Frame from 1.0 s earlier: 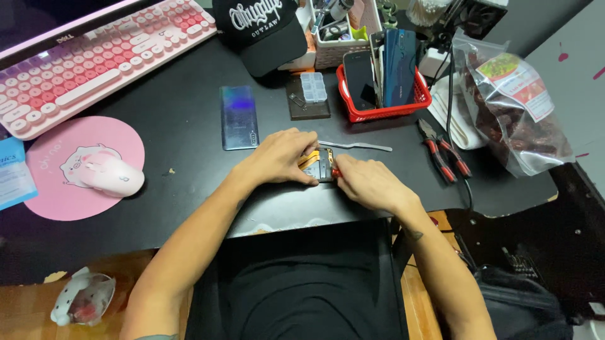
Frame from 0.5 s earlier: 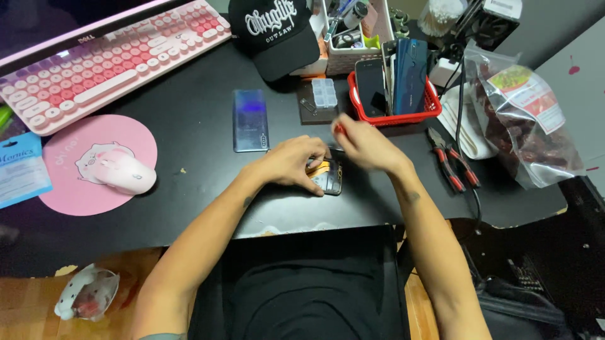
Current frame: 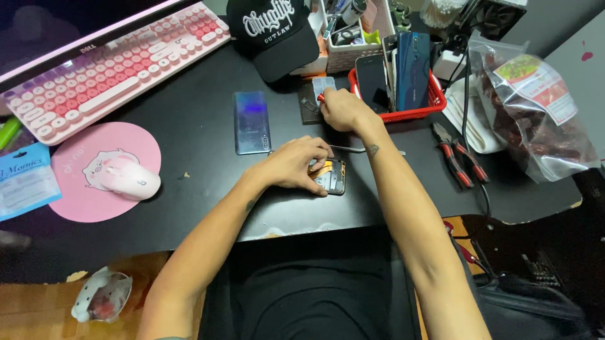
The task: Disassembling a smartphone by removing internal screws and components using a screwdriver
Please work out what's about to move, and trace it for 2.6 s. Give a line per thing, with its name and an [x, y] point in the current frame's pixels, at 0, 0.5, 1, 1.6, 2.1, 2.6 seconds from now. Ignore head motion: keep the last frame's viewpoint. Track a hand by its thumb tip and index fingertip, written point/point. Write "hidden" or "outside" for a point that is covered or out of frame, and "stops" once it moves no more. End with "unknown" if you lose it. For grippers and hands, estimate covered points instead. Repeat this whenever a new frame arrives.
red precision screwdriver: [320, 98] [332, 81] [371, 141] [370, 147] [362, 146] [353, 145]
left hand: [325, 198]/[312, 170] [322, 199]/[310, 169] [322, 201]/[316, 169] stops
right hand: [323, 105]/[328, 105] [328, 88]/[330, 93] [395, 122]/[379, 126] [396, 132]/[382, 135] [372, 136]/[361, 141] [344, 141]/[366, 148]

